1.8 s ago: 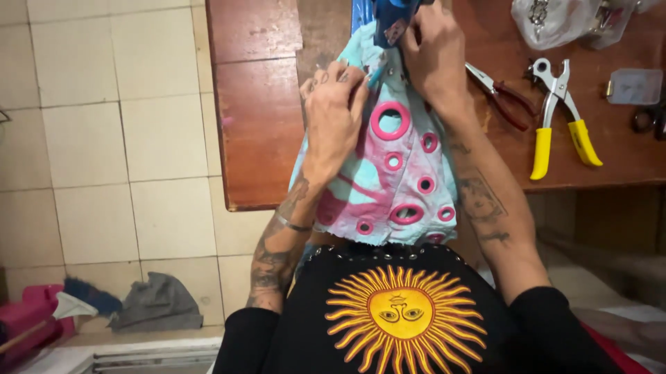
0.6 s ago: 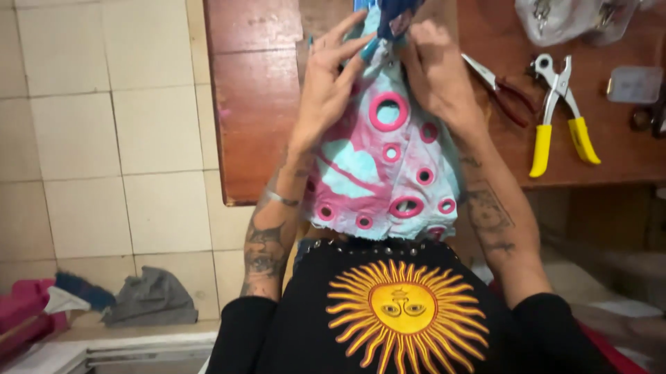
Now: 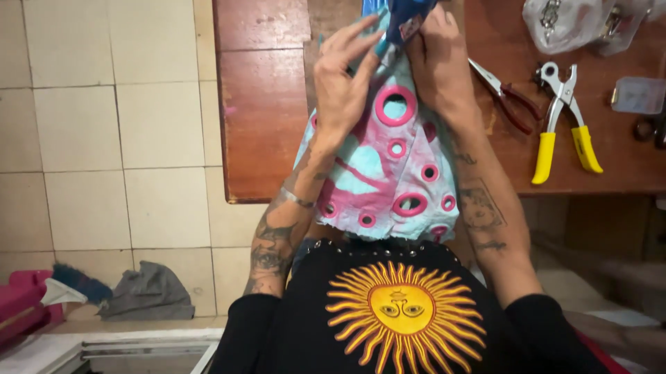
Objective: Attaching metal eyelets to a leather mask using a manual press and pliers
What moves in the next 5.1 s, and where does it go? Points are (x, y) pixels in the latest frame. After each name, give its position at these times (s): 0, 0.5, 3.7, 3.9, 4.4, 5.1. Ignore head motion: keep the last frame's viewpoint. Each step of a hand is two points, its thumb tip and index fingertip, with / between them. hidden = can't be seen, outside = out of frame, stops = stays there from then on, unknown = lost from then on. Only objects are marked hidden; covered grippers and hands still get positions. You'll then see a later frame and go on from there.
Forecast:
light blue and pink fabric piece with eyelets: (387, 154) (387, 156) (389, 154) (389, 153) (382, 167) (398, 245)
left hand: (379, 52)/(384, 36) (386, 63)/(389, 27) (382, 60)/(362, 13) (365, 57)/(365, 23) (368, 73)/(369, 43) (397, 181)/(396, 180)
right hand: (416, 33)/(412, 29) (410, 38)/(413, 46) outside (436, 20)/(435, 14) (414, 52)/(421, 52) (423, 154)/(426, 144)

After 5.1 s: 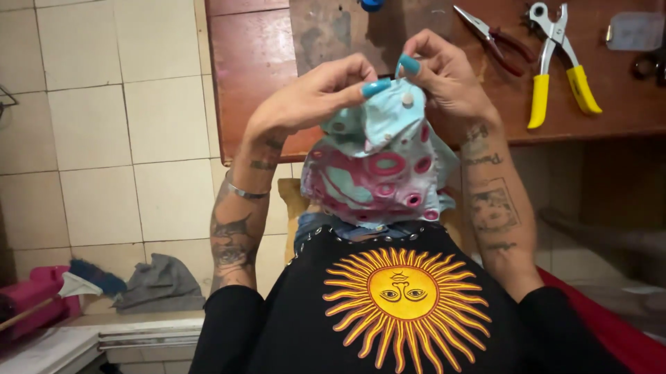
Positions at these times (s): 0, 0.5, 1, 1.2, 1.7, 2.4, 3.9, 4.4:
light blue and pink fabric piece with eyelets: (379, 158) (386, 144) stops
red-handled needle-nose pliers: (491, 36) (491, 36) (491, 36) (491, 36) (491, 36) (491, 36) (493, 32) (456, 96)
left hand: (374, 91)/(375, 94) (361, 82)/(358, 98) (272, 58)/(272, 59) (265, 59)/(267, 59) (337, 75)/(336, 56) (424, 83)/(432, 56) (351, 70)/(341, 57) (361, 75)/(345, 60)
right hand: (401, 66)/(405, 59) outside/(515, 4) outside outside (432, 1)/(432, 7) (440, 65)/(429, 83) (481, 38)/(515, 34) (464, 98)/(477, 92)

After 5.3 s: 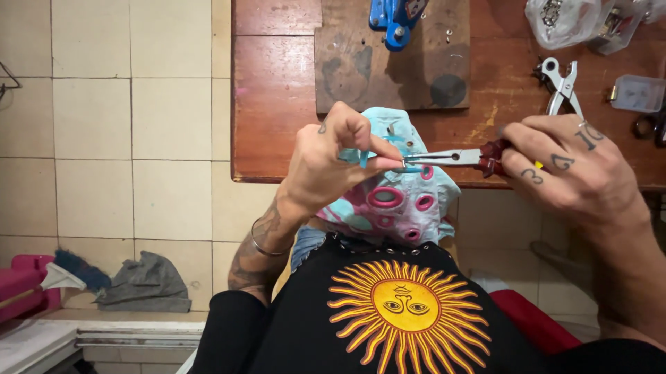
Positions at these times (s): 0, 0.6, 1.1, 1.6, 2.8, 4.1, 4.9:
light blue and pink fabric piece with eyelets: (393, 189) (393, 189) (393, 189) (380, 179) (380, 188) (400, 176) (395, 163)
red-handled needle-nose pliers: (481, 158) (485, 161) (481, 169) (486, 131) (463, 137) (536, 77) (505, 79)
small metal eyelet: (404, 162) (408, 166) (407, 169) (426, 113) hidden hidden hidden
left hand: (400, 168)/(366, 149) (406, 168)/(372, 144) (404, 174)/(379, 143) (365, 101)/(369, 94) (415, 113)/(395, 118) (380, 128)/(386, 123) (382, 110)/(386, 107)
right hand: (505, 144)/(515, 158) (506, 159)/(525, 164) (515, 151)/(521, 172) (489, 137)/(509, 138) (462, 151)/(470, 142) (522, 96)/(536, 99) (444, 28)/(462, 31)

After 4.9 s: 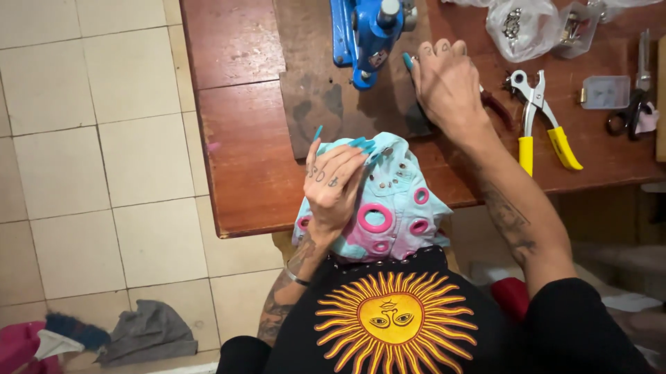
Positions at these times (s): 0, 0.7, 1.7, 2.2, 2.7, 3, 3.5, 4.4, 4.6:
light blue and pink fabric piece with eyelets: (383, 199) (375, 220) (380, 249) (383, 247) (383, 247) (382, 249) (385, 251) (381, 234) (382, 230)
left hand: (363, 162)/(366, 158) (377, 163)/(380, 161) (414, 211)/(409, 206) (398, 201)/(393, 199) (401, 204)/(397, 201) (400, 206)/(400, 203) (395, 213)/(397, 206) (371, 159)/(386, 159) (382, 175)/(379, 170)
right hand: (412, 60)/(430, 61) (400, 159)/(401, 179) (419, 188)/(433, 197) (402, 188)/(414, 196) (399, 187)/(412, 194) (406, 193)/(419, 194) (393, 191)/(406, 196) (412, 152)/(411, 151) (404, 146)/(401, 157)

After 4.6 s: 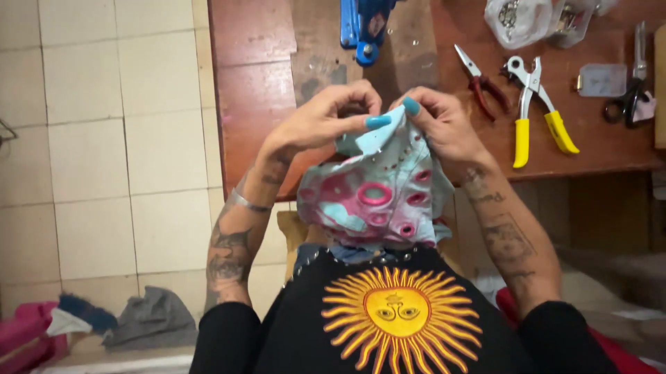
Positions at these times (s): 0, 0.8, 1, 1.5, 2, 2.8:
light blue and pink fabric piece with eyelets: (377, 183) (374, 151) (372, 150) (379, 141) (377, 144) (374, 149)
left hand: (377, 126)/(374, 124) (345, 56)/(343, 58) (346, 37)/(342, 39) (334, 38)/(331, 25) (360, 67)/(349, 68) (356, 69)/(359, 47)
right hand: (400, 107)/(397, 119) (381, 35)/(386, 52) (382, 28)/(388, 45) (388, 16)/(382, 20) (385, 21)/(390, 27) (388, 21)/(392, 17)

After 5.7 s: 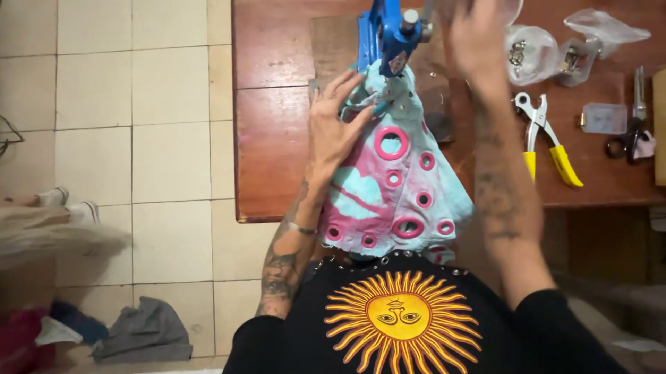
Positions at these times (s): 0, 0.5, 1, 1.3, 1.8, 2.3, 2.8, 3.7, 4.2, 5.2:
light blue and pink fabric piece with eyelets: (391, 171) (389, 172) (388, 179) (385, 173) (382, 196) (385, 217) (383, 214) (394, 217) (405, 228) (396, 209)
left hand: (373, 105)/(364, 77) (359, 101)/(361, 100) (380, 101)/(370, 106) (376, 91)/(371, 94) (370, 151)/(355, 132) (368, 164)/(376, 141) (370, 138)/(374, 140) (398, 172)/(394, 181) (407, 179)/(407, 194) (403, 234)/(399, 230)

